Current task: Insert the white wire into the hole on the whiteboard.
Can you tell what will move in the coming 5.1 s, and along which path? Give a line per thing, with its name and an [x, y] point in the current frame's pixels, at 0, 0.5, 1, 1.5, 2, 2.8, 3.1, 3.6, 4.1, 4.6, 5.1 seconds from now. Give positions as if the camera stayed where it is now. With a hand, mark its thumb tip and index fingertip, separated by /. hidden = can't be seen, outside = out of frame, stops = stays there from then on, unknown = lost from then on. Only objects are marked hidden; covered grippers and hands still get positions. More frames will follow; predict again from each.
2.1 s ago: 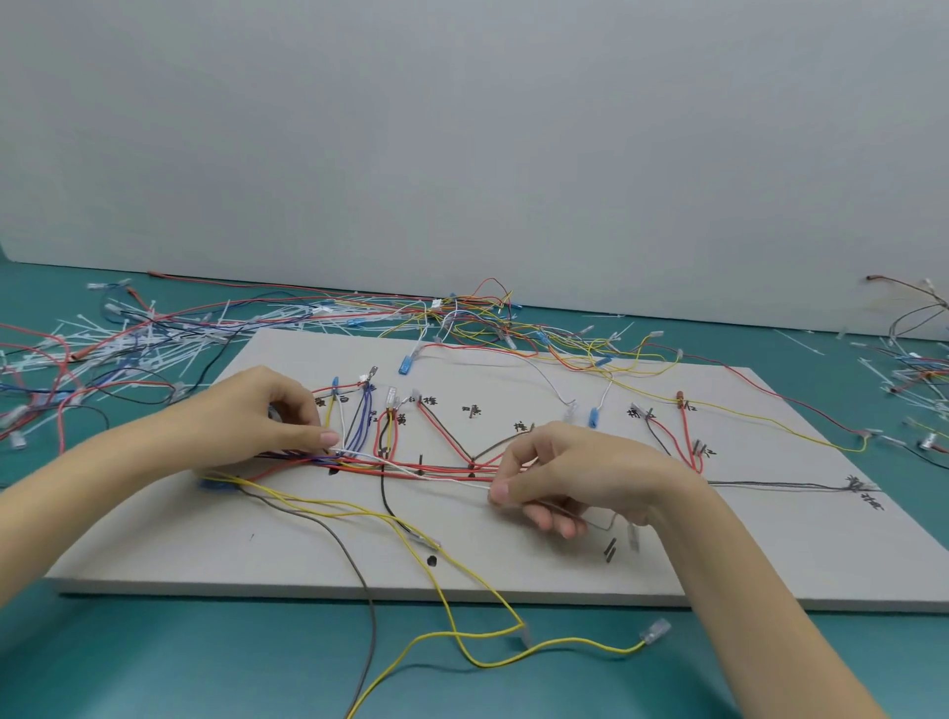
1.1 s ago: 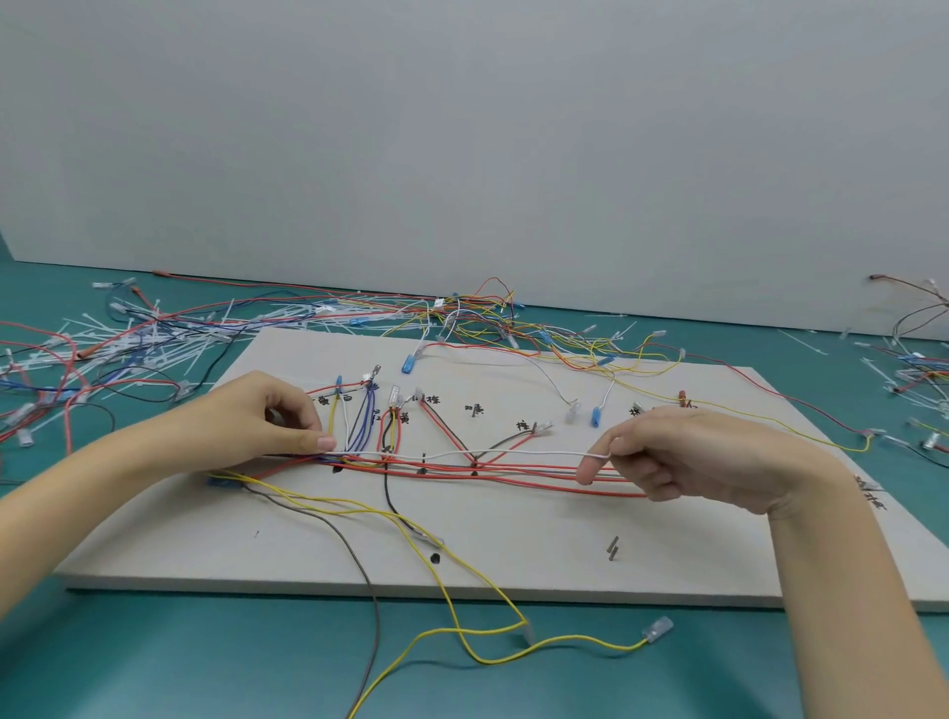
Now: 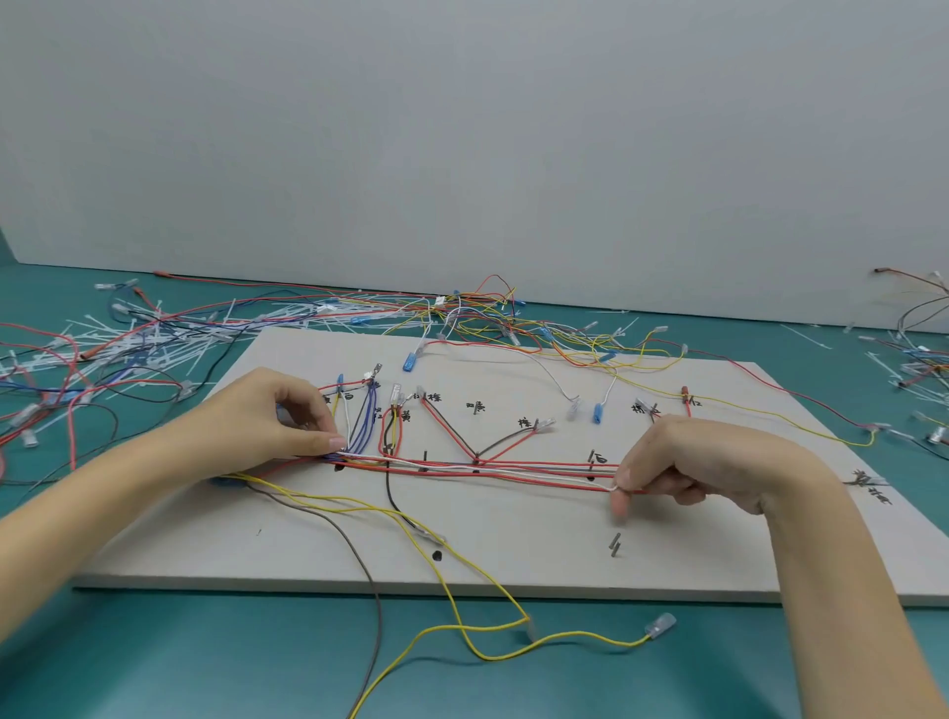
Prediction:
white wire: [436, 468] [509, 469] [425, 467] [423, 469] [426, 469] [427, 464] stops
left hand: [347, 444]/[334, 440] [491, 450]/[509, 445] [585, 465]/[584, 470] [591, 470]/[584, 474] [588, 461]/[586, 469] [579, 464]/[593, 464] [582, 464]/[593, 461] [581, 462]/[589, 465] [550, 445]/[559, 447] [278, 493]/[318, 479] [233, 492]/[252, 473]
right hand: [624, 486]/[621, 519] [623, 489]/[626, 503] [613, 469]/[622, 474] [585, 452]/[609, 463] [581, 449]/[599, 454] [598, 446]/[605, 455] [593, 449]/[600, 461] [594, 458]/[598, 467] [607, 432]/[598, 442] [604, 421]/[597, 434] [600, 427]/[592, 440]

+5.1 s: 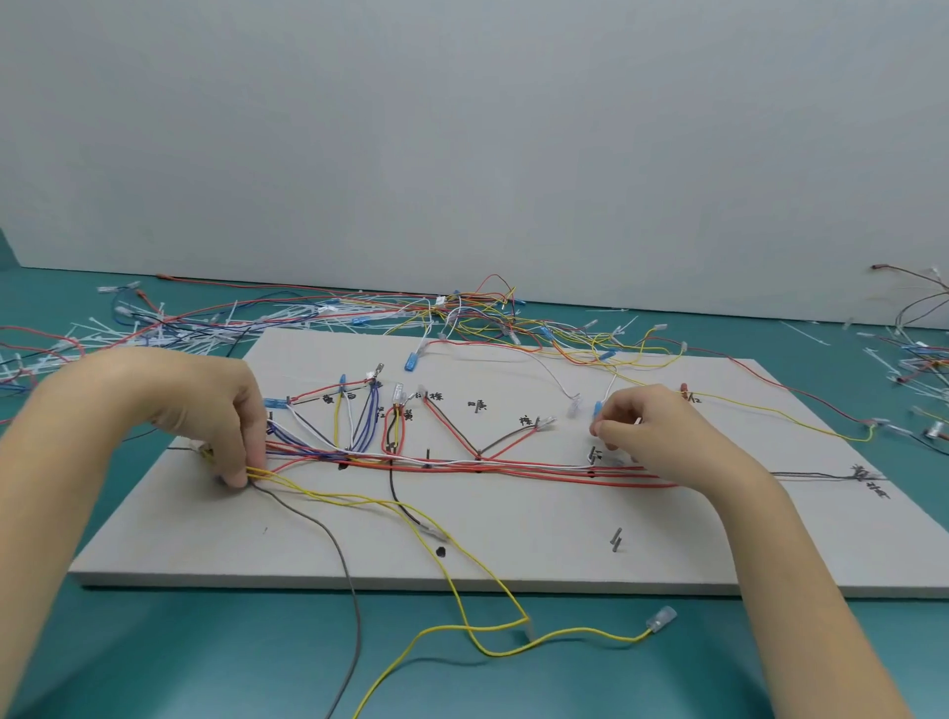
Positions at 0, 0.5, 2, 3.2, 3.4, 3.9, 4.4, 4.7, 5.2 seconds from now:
long yellow wire with clear connectors: [526, 618] [494, 590] [567, 372] [599, 354] [588, 348] [600, 357] [603, 366] stops
left hand: [239, 491]/[257, 472] [323, 447]/[314, 440] [419, 384]/[417, 386] [456, 444]/[469, 446] [472, 452]/[483, 456] [468, 448]/[480, 462] [478, 454]/[484, 462] [490, 454]/[478, 466] [482, 446]/[466, 451]
right hand: [600, 424]/[593, 437] [593, 406]/[585, 419] [556, 359]/[547, 378] [620, 331]/[623, 349] [603, 337]/[597, 350] [606, 347]/[599, 353] [600, 363]/[595, 364] [596, 378]/[587, 368] [600, 377]/[588, 368]

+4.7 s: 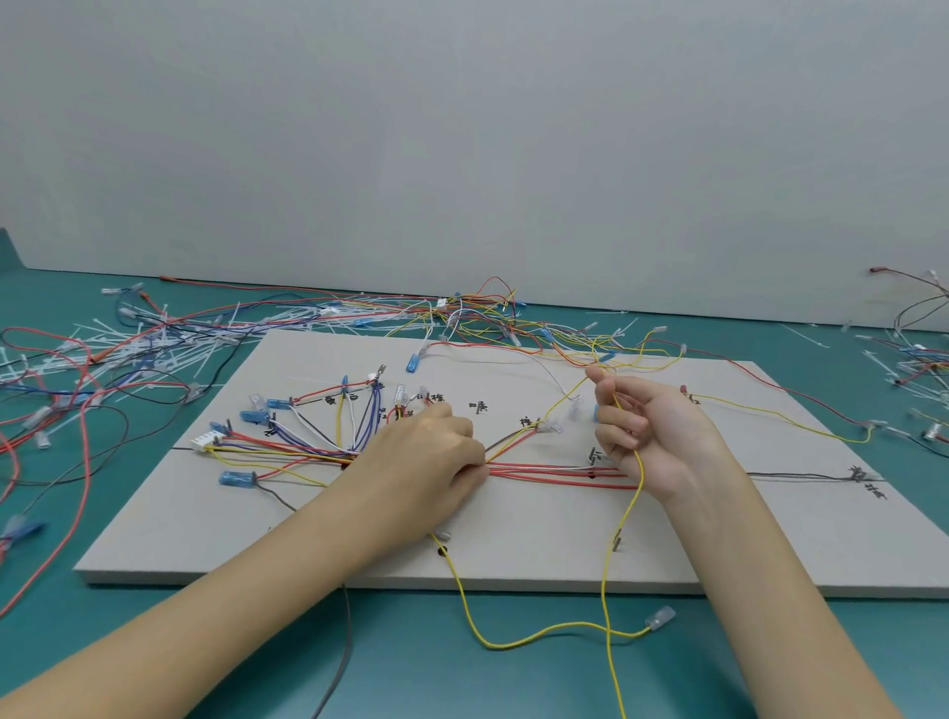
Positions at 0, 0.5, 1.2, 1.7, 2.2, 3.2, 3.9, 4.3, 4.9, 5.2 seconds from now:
long yellow wire with clear connectors: [598, 369] [600, 371] [599, 370] [598, 368] [601, 365] [556, 346] [491, 360] [474, 359] [469, 354] [477, 386]
left hand: [491, 454]/[479, 466] [483, 447]/[467, 451] [479, 453]/[483, 457] [495, 460]/[487, 459] [497, 455]/[488, 455] [498, 449]/[494, 453] [501, 443]/[489, 455] [481, 407]/[497, 394] [477, 419]/[496, 409] [453, 419]/[456, 404]
right hand: [596, 379]/[587, 370] [600, 378]/[588, 370] [598, 375]/[586, 368] [599, 376]/[585, 367] [605, 374]/[591, 363] [559, 348]/[545, 344] [488, 355]/[474, 357] [473, 356]/[455, 357] [470, 351]/[461, 362] [482, 382]/[474, 397]

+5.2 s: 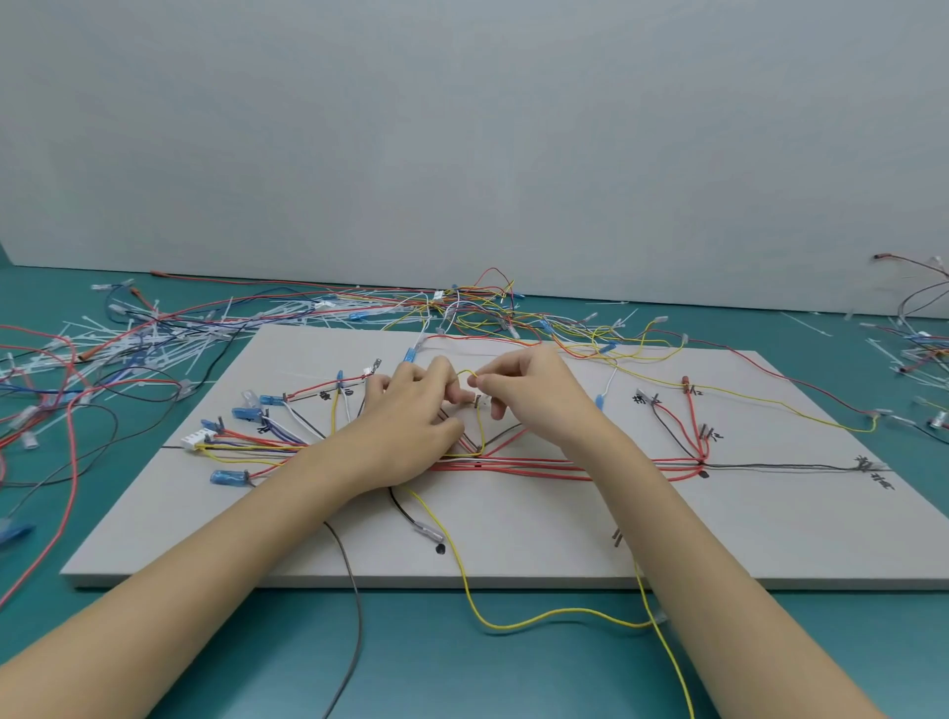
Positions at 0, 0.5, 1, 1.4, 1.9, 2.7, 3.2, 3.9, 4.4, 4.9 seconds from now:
long yellow wire with clear connectors: [474, 379] [486, 383] [486, 391] [481, 401] [482, 402] [495, 413] [512, 427] [537, 452] [575, 430] [567, 430]
left hand: [450, 414]/[453, 398] [441, 410]/[450, 402] [442, 422]/[456, 399] [446, 387]/[454, 352] [463, 381]/[451, 413] [471, 408]/[478, 423] [485, 433]/[487, 431] [481, 437]/[483, 440] [490, 444]/[487, 440] [492, 446]/[495, 449]
right hand: [480, 375]/[472, 390] [483, 404]/[475, 403] [491, 403]/[484, 415] [481, 401]/[494, 423] [481, 402]/[493, 422] [478, 412]/[466, 406] [505, 418]/[491, 420] [543, 445]/[538, 435] [566, 419]/[577, 413] [570, 394]/[553, 380]

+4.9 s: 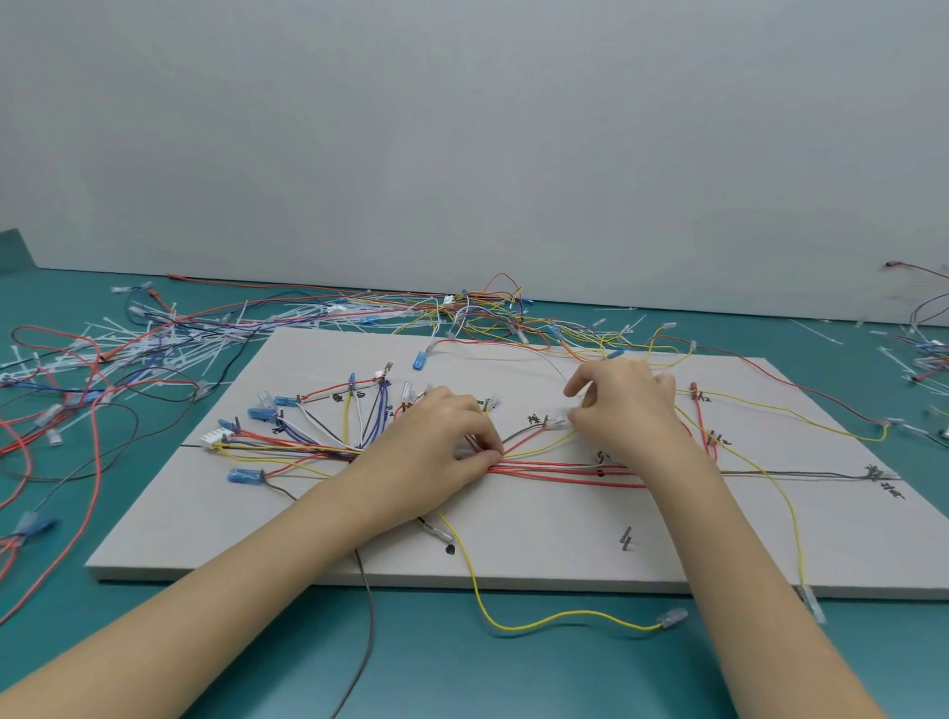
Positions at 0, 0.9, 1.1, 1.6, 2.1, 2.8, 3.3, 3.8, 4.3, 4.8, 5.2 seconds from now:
long yellow wire with clear connectors: [575, 434] [656, 432] [657, 430] [652, 429] [651, 428] [634, 425] [620, 422] [599, 406] [613, 404] [567, 392] [571, 399]
white wiring board with pegs: [513, 451] [513, 451] [513, 451] [513, 451] [513, 451] [513, 451] [500, 442] [490, 422] stops
left hand: [502, 450]/[504, 452] [506, 460]/[505, 454] [505, 459]/[496, 450] [508, 455]/[491, 457] [501, 451]/[495, 453] [498, 440]/[489, 447] [480, 432]/[474, 438] [463, 417]/[456, 421] stops
right hand: [578, 399]/[562, 385] [533, 403]/[552, 409] [538, 400]/[555, 414] [540, 398]/[554, 421] [542, 407]/[562, 426] [544, 406]/[563, 430] [534, 396]/[547, 426] [514, 385]/[528, 410] [512, 373]/[528, 405] [575, 398]/[562, 385] [577, 397]/[569, 402]

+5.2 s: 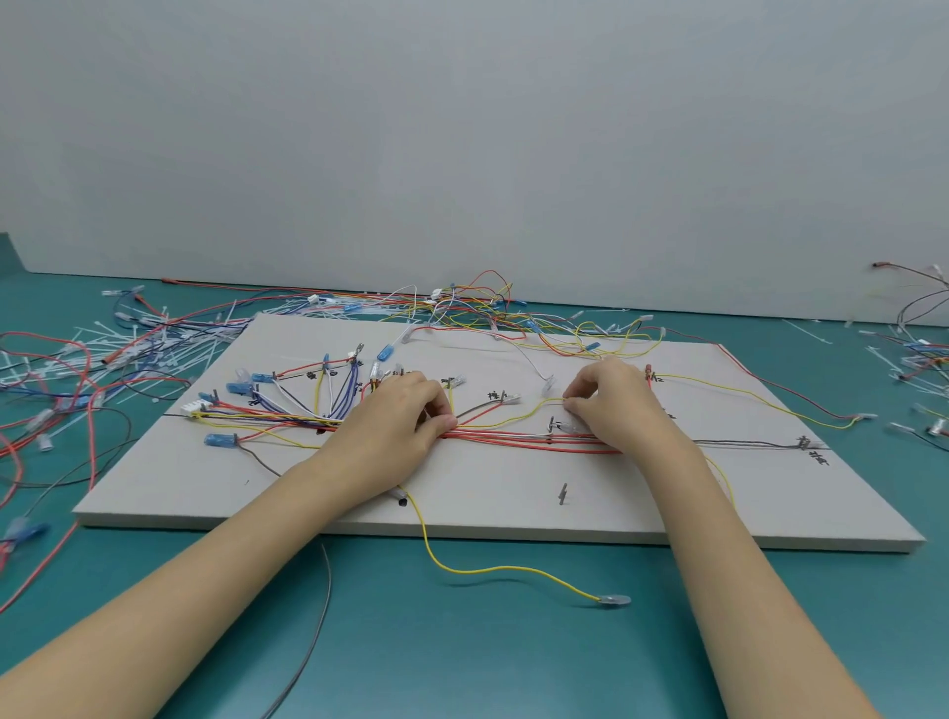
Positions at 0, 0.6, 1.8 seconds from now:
long yellow wire with clear connectors: [564, 400] [568, 355] [607, 391]
left hand: [456, 414]/[449, 420] [455, 417]/[467, 420] [539, 433]/[554, 437]
right hand: [570, 398]/[562, 403] [572, 343]/[562, 350] [613, 383]/[626, 340]

